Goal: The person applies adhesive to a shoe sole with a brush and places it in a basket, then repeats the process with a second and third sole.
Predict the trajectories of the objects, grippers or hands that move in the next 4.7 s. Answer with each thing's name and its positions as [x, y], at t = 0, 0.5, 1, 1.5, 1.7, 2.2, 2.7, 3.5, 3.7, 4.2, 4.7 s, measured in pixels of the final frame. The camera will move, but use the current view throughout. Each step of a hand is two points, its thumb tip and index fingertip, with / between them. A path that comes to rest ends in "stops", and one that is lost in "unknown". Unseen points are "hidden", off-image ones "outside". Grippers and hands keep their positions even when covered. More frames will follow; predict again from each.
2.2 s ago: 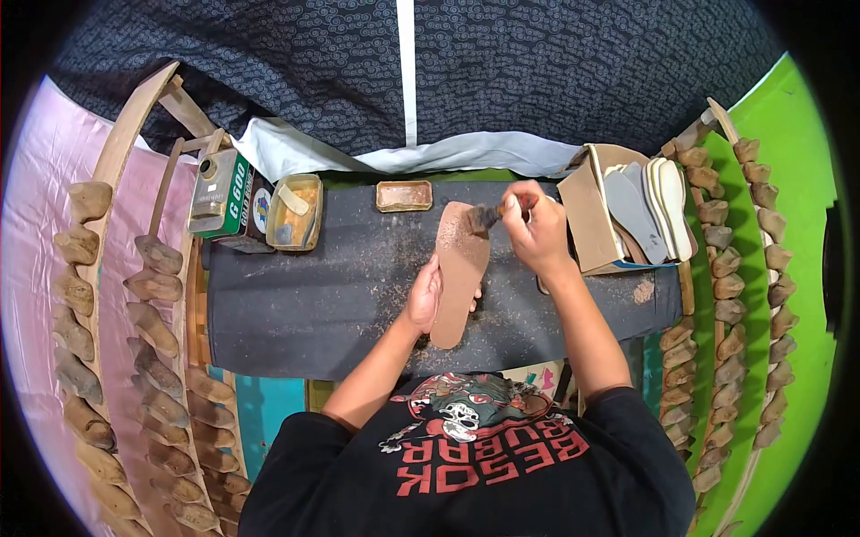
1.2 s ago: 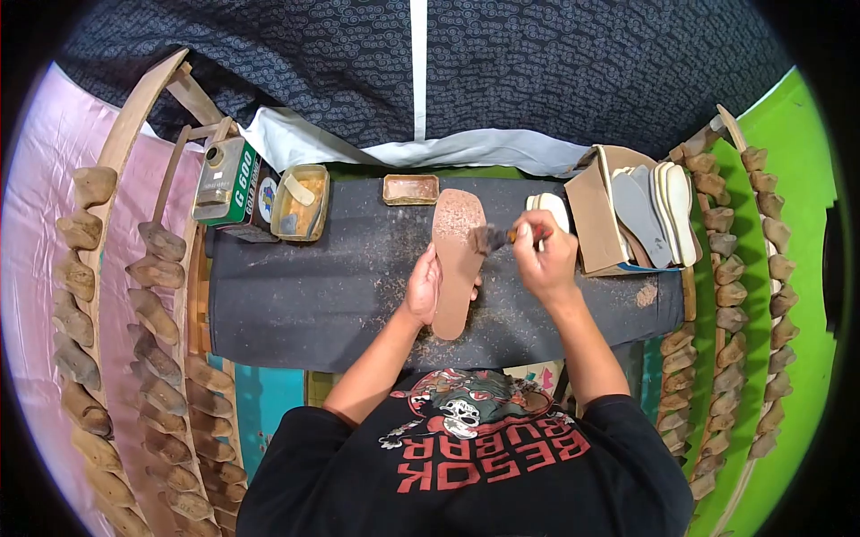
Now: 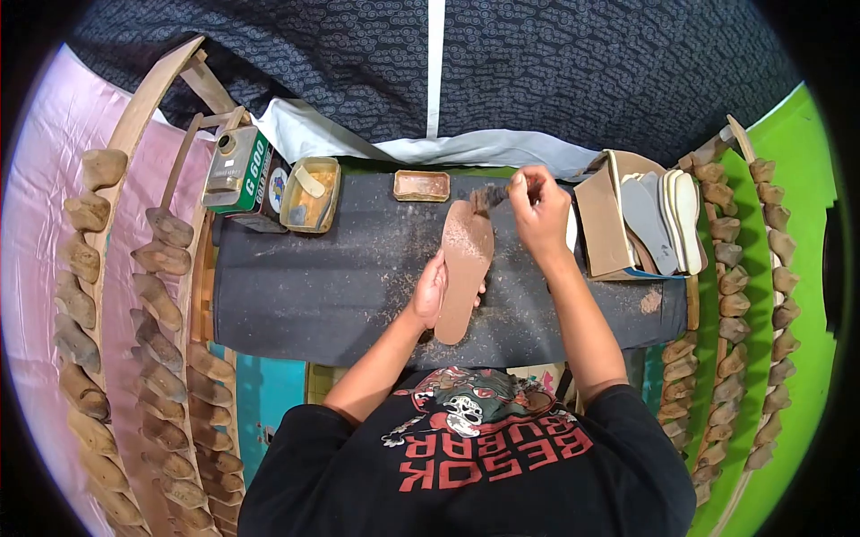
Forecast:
brown shoe sole with white underside: [462, 271] [429, 275] [428, 277] [429, 271] [431, 261] [457, 249] [469, 257] [470, 255] [480, 259] [478, 255] [475, 250]
glue brush with orange-red handle: [505, 193] [431, 173] [447, 169] [454, 166] [481, 169] [500, 231] [502, 229] [496, 252] [500, 212] [504, 222] [520, 234]
left hand: [441, 250]/[478, 257] [404, 260]/[442, 260] [403, 260]/[439, 258] [404, 255]/[440, 254] [403, 244]/[443, 242] [428, 228]/[468, 224] [443, 237]/[481, 234] [449, 236]/[487, 237] [457, 239]/[494, 240] [454, 235]/[490, 231] [452, 230]/[487, 226]
right hand: [515, 178]/[517, 179] [430, 159]/[434, 166] [446, 162]/[453, 162] [456, 157]/[460, 156] [496, 154]/[494, 157] [516, 216]/[515, 217] [517, 218]/[514, 218] [500, 235]/[500, 235] [508, 198]/[507, 200] [515, 205]/[514, 209] [535, 214]/[534, 219]

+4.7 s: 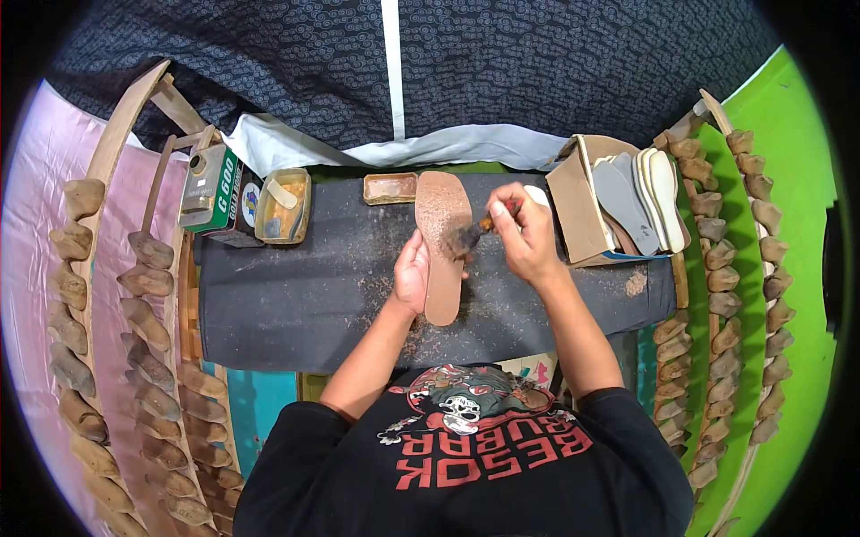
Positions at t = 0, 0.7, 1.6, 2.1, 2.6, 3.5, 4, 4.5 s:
brown shoe sole with white underside: [443, 247] [444, 248] [446, 251] [439, 276] [396, 277] [387, 275] [396, 251] [426, 227]
glue brush with orange-red handle: [481, 227] [505, 217] [488, 239] [463, 164] [388, 175] [406, 170] [442, 161] [479, 222]
left hand: [418, 230]/[453, 222] [416, 232]/[454, 226] [418, 237]/[455, 232] [413, 263]/[449, 260] [368, 272]/[399, 260] [359, 266]/[391, 255] [365, 242]/[403, 235] [393, 210]/[431, 201]
right hand: [495, 205]/[495, 210] [533, 198]/[528, 198] [509, 222]/[509, 222] [471, 159]/[473, 158] [382, 165]/[393, 165] [397, 169]/[409, 165] [458, 145]/[457, 148] [502, 203]/[499, 204]

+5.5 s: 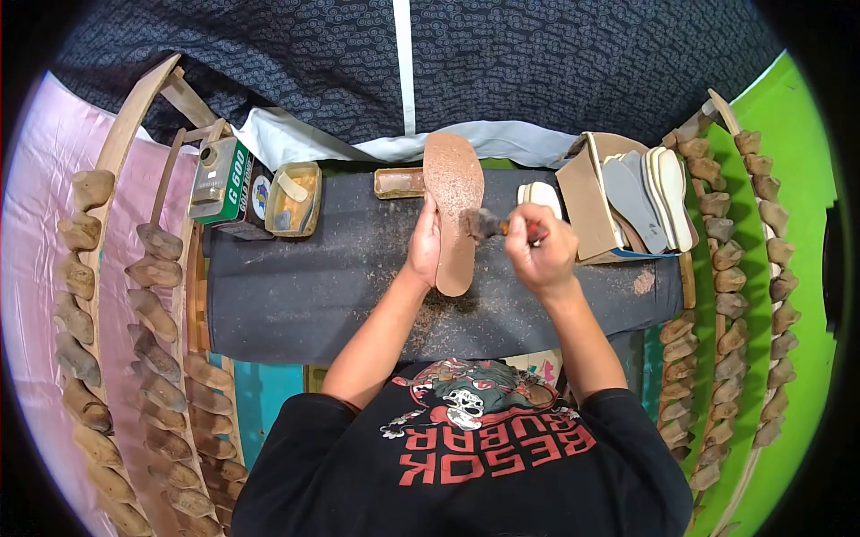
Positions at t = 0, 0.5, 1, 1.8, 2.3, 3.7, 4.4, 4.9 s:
brown shoe sole with white underside: [456, 213] [457, 216] [455, 216] [450, 215] [447, 212] [380, 264] [382, 252] [410, 210]
glue brush with orange-red handle: [500, 228] [490, 236] [476, 243] [474, 218] [478, 254] [407, 175] [422, 165] [477, 206]
left hand: [419, 192]/[463, 187] [427, 196]/[464, 188] [421, 194]/[458, 185] [422, 195]/[457, 183] [416, 191]/[458, 193] [353, 257]/[384, 248] [354, 243]/[384, 231] [384, 198]/[420, 193]
right hand: [511, 220]/[517, 217] [501, 228]/[507, 225] [486, 230]/[489, 229] [485, 209]/[488, 207] [488, 241]/[495, 238] [406, 163]/[414, 163] [418, 161]/[426, 156] [509, 192]/[502, 188]

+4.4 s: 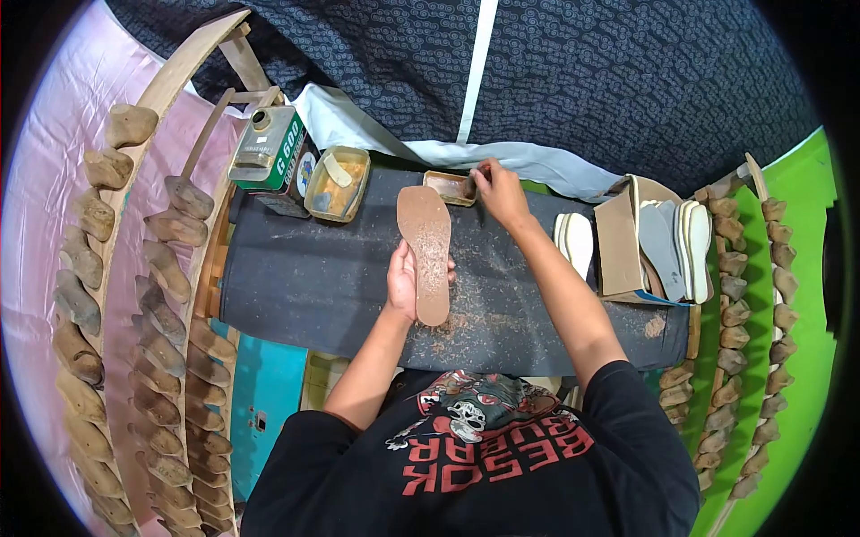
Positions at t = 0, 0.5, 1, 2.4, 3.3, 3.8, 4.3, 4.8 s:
brown shoe sole with white underside: [429, 254] [465, 218] [497, 208] [507, 207] [503, 203] [506, 204] [515, 208] [516, 206]
glue brush with orange-red handle: [478, 176] [537, 228] [543, 265] [559, 256] [539, 264] [541, 270] [551, 271] [579, 265]
left hand: [402, 239]/[435, 233] [442, 201]/[478, 203] [470, 189]/[506, 200] [477, 185]/[515, 195] [478, 187]/[518, 197] [482, 188]/[520, 199] [492, 189]/[532, 202] [491, 188]/[528, 191]
right hand: [476, 171]/[483, 168] [570, 221]/[563, 216] [557, 261]/[561, 257] [576, 248]/[579, 245] [553, 255]/[560, 251] [553, 269]/[560, 260] [564, 268]/[569, 264] [593, 261]/[598, 257]

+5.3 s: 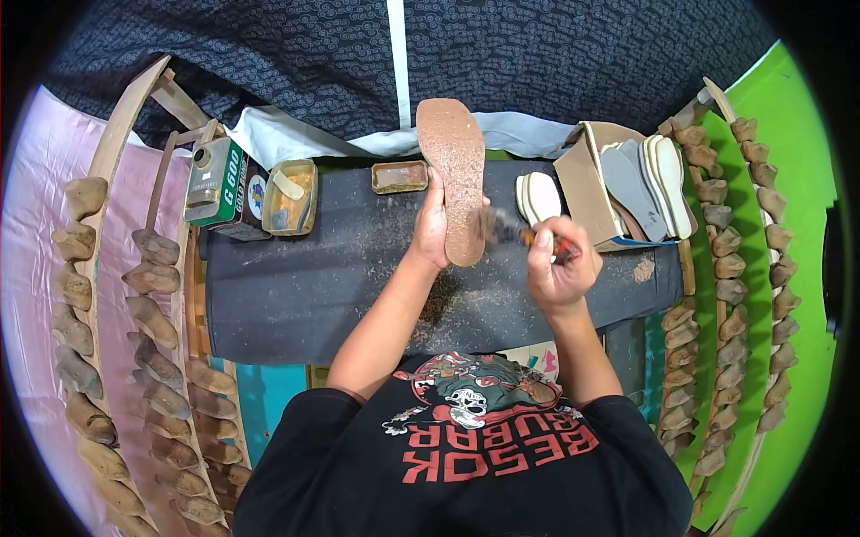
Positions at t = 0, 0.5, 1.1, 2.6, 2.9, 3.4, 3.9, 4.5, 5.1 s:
brown shoe sole with white underside: [460, 180] [448, 180] [452, 183] [455, 187] [457, 192] [465, 195] [467, 202] [395, 276] [352, 266]
glue brush with orange-red handle: [524, 236] [502, 267] [497, 243] [491, 253] [522, 253] [536, 253] [526, 243] [457, 175] [433, 173]
left hand: [428, 171]/[472, 173] [414, 169]/[459, 169] [420, 174]/[464, 171] [427, 176]/[470, 178] [428, 181]/[468, 185] [433, 188]/[476, 194] [440, 198]/[472, 198] [371, 279]/[396, 269] [325, 272]/[355, 259]
right hand: [538, 231]/[545, 225] [512, 259]/[518, 255] [508, 234]/[513, 228] [501, 246]/[507, 243] [532, 242]/[536, 239] [554, 238]/[557, 238] [542, 229]/[546, 228] [475, 166]/[467, 166] [455, 166]/[460, 168]

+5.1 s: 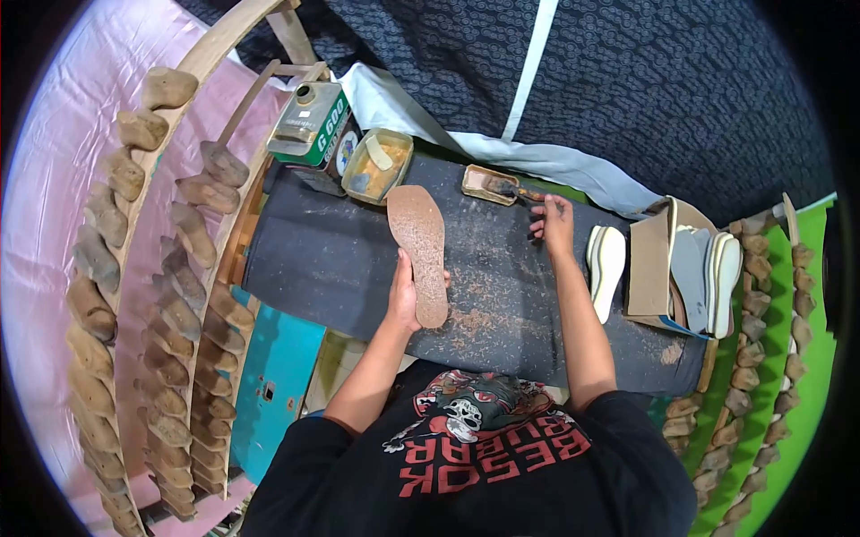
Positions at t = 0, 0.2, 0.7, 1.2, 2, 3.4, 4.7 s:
brown shoe sole with white underside: [425, 255] [454, 239] [544, 297] [567, 294] [432, 377] [359, 497] [349, 457]
left hand: [397, 251]/[430, 250] [426, 232]/[460, 237] [526, 275]/[549, 307] [540, 291]/[555, 295] [368, 403]/[391, 393] [355, 527]/[359, 512] [352, 473]/[339, 464]
right hand: [548, 196]/[550, 199] [566, 229]/[564, 231] [610, 242]/[564, 232] [626, 240]/[586, 232] [485, 311]/[462, 320] [330, 470]/[343, 469] [365, 448]/[354, 447]

